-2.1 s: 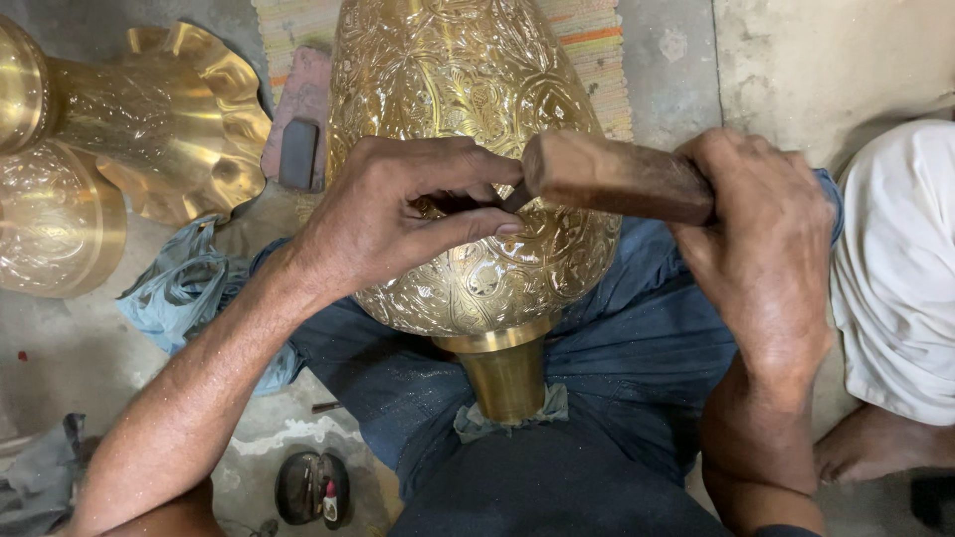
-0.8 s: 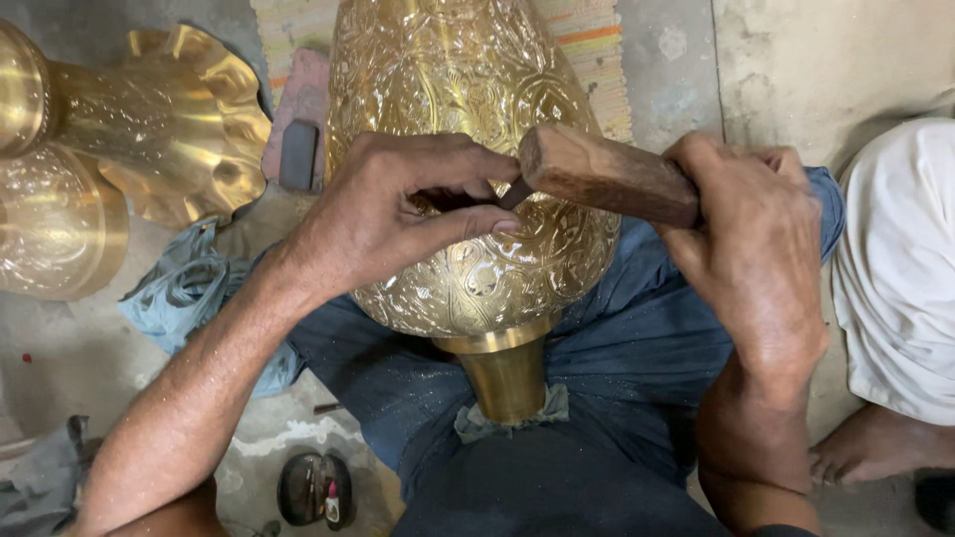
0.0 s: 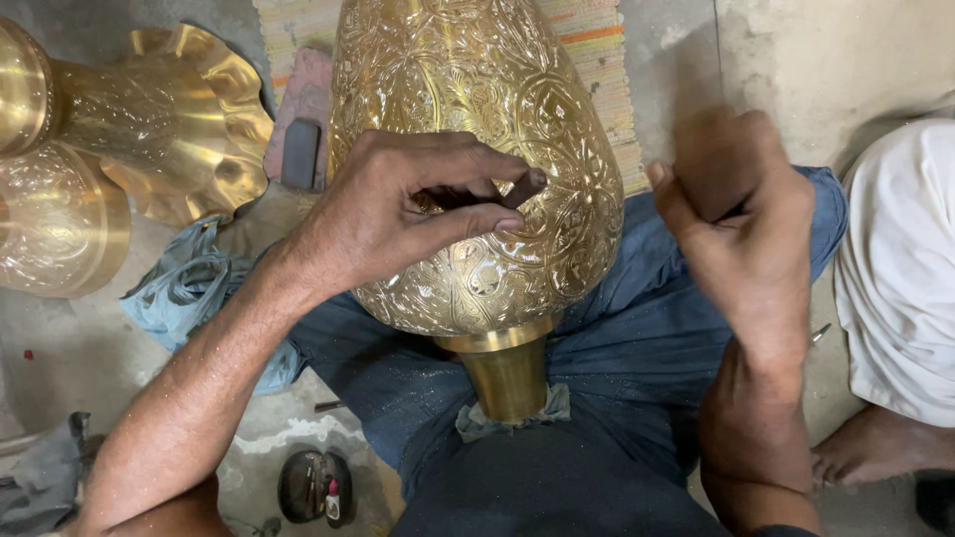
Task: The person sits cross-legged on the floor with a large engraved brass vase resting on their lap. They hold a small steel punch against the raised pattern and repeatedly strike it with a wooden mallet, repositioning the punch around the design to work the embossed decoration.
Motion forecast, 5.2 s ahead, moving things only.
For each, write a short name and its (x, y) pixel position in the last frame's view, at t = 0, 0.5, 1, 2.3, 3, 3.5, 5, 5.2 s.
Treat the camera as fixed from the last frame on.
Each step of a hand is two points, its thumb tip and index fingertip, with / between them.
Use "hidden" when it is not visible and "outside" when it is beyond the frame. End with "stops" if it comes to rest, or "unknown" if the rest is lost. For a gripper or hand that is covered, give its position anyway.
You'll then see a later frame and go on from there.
wooden mallet: (707, 131) (762, 108) (721, 126) (637, 183) (719, 165) (764, 139) (624, 73) (733, 13)
small steel punch: (521, 191) (524, 190) (523, 188) (517, 187) (527, 185) (531, 187) (491, 186) (488, 179)
left hand: (505, 230)/(519, 178) (505, 227)/(521, 174) (506, 226)/(520, 173) (505, 221)/(516, 173) (510, 220)/(528, 168) (513, 223)/(536, 176) (499, 219)/(484, 172) (494, 215)/(476, 170)
right hand: (662, 185)/(690, 164) (660, 191)/(684, 168) (662, 192)/(683, 163) (671, 199)/(691, 163) (663, 207)/(690, 175) (670, 205)/(694, 181) (666, 75)/(668, 34) (620, 87)/(670, 51)

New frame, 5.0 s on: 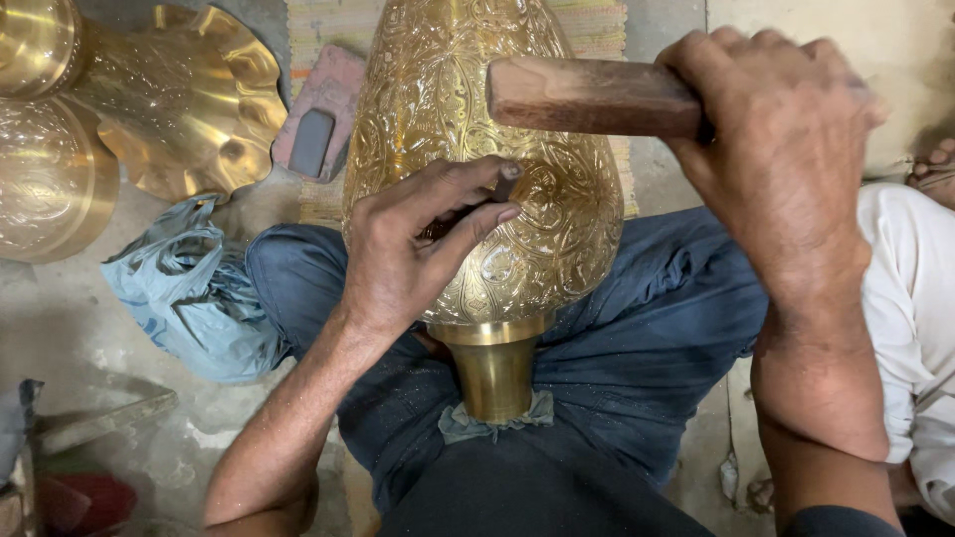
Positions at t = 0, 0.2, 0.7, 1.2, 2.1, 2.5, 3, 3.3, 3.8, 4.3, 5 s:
wooden mallet: (634, 98) (735, 55) (664, 73) (600, 154) (603, 163) (633, 123) (618, 167) (621, 148) (578, 66) (513, 45) (541, 93)
small steel punch: (504, 185) (501, 179) (504, 176) (502, 183) (499, 196) (514, 185) (506, 198) (499, 187) (453, 203) stops
left hand: (507, 217)/(499, 171) (502, 214)/(491, 169) (504, 211)/(496, 166) (507, 214)/(503, 177) (512, 218)/(508, 186) (506, 222)/(506, 170) (516, 220)/(510, 173) (501, 216)/(499, 171) (476, 216)/(442, 189) (475, 221)/(441, 196) (476, 216)/(445, 197)
right hand: (671, 105)/(678, 67) (632, 107)/(678, 82) (636, 154)/(657, 109) (629, 153)/(653, 122) (642, 173)/(660, 136) (634, 183)/(656, 157) (648, 187)/(669, 148) (652, 164)/(669, 132) (599, 72)/(601, 36) (584, 50)/(570, 17) (586, 67)/(573, 28)

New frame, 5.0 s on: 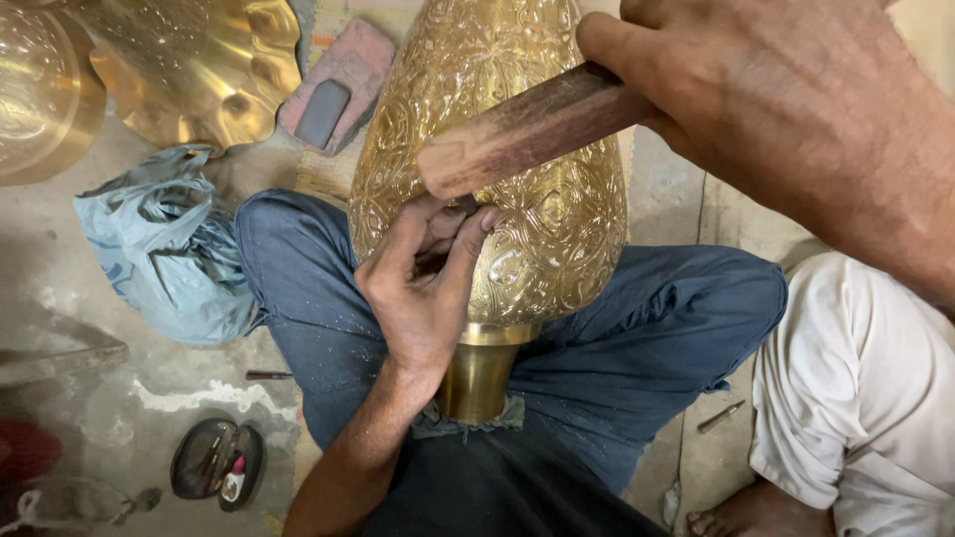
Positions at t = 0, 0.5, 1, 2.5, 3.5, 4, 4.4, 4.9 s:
wooden mallet: (575, 110) (549, 98) (559, 113) (541, 111) (554, 136) (534, 121) (544, 138) (514, 155)
left hand: (485, 217)/(459, 193) (485, 222)/(458, 186) (487, 222)/(462, 186) (484, 225)/(453, 195) (482, 224)/(463, 219) (480, 230)/(450, 198) (483, 228)/(457, 211) (478, 239)/(448, 241)
right hand: (621, 95)/(618, 56) (630, 115)/(613, 50) (629, 112)/(633, 63) (625, 115)/(629, 78) (626, 107)/(627, 71) (615, 131)/(608, 76) (620, 115)/(610, 69) (603, 124)/(587, 84)

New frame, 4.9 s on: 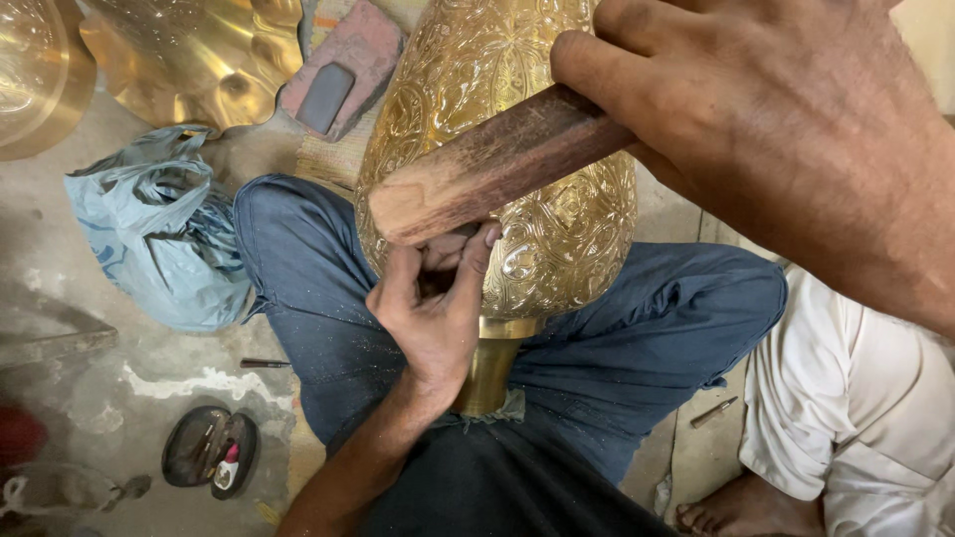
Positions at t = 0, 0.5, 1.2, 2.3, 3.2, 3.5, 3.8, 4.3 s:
wooden mallet: (530, 146) (521, 151) (505, 103) (542, 146) (574, 152) (551, 125) (558, 80) (572, 137)
left hand: (485, 231)/(454, 233) (481, 231)/(454, 235) (480, 230)/(451, 209) (485, 230)/(461, 224) (492, 237)/(466, 225) (494, 238)/(468, 205) stops
right hand: (622, 117)/(609, 75) (608, 102)/(603, 58) (645, 107)/(617, 65) (652, 126)/(650, 84) (662, 119)/(650, 90) (656, 138)/(652, 80) (644, 141)/(651, 100) (659, 138)/(649, 95)

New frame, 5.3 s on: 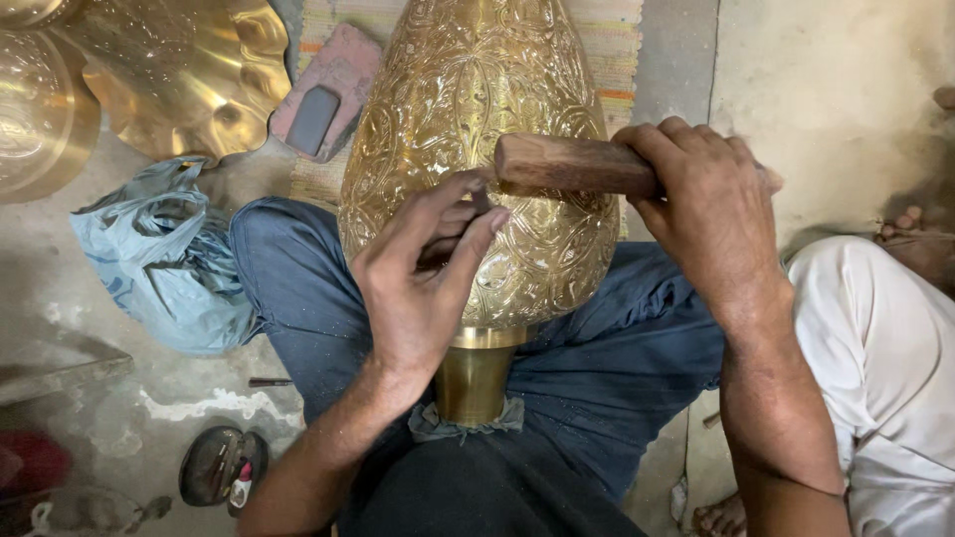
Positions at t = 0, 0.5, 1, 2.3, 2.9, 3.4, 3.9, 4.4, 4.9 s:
wooden mallet: (604, 167) (554, 91) (497, 40) (645, 35) (592, 43) (566, 55) (577, 70) (606, 146) (610, 146)
small steel punch: (480, 198) (451, 214) (454, 216) (455, 219) (456, 215) (459, 217) (473, 215) hidden hidden
left hand: (496, 223)/(473, 181) (476, 227)/(441, 200) (477, 227)/(440, 197) (478, 229)/(442, 196) (478, 228)/(441, 195) (478, 231)/(448, 199) (488, 230)/(460, 199) (496, 231)/(465, 188) (498, 231)/(471, 189)
right hand: (630, 185)/(629, 138) (640, 75)/(649, 49) (581, 91)/(597, 43) (603, 86)/(643, 97) (629, 108)/(643, 78) (624, 117)/(617, 64) (651, 121)/(655, 86) (650, 132)/(647, 66) (667, 154)/(677, 104)

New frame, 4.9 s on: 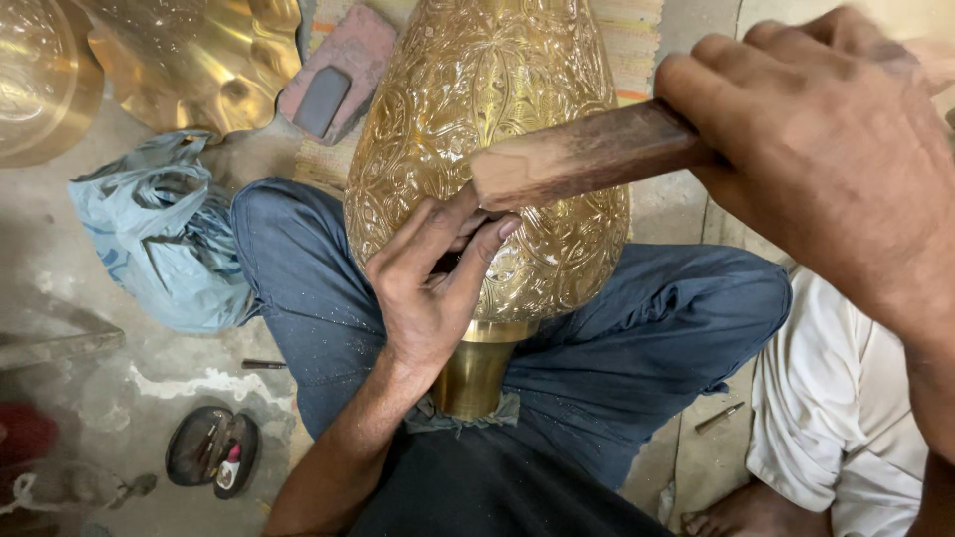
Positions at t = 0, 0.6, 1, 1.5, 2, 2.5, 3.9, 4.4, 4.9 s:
wooden mallet: (627, 145) (698, 74) (653, 137) (689, 111) (700, 94) (664, 149) (704, 148) (770, 129) (697, 174)
small steel punch: hidden (500, 201) (505, 198) (508, 200) (510, 201) (513, 202) (516, 212) (500, 220) (484, 224)
left hand: (506, 225)/(482, 180) (508, 231)/(493, 180) (511, 227)/(494, 180) (510, 232)/(501, 185) (510, 232)/(501, 179) (511, 236)/(505, 189) (506, 244)/(504, 192) (504, 244)/(497, 196) (494, 245)/(473, 201)
right hand: (683, 156)/(699, 105) (669, 163)/(686, 112) (665, 160)/(682, 117) (662, 166)/(689, 135) (664, 190)/(676, 144) (666, 187)/(685, 156) (677, 191)/(685, 165) (696, 175)/(718, 154) (697, 164)/(697, 128)

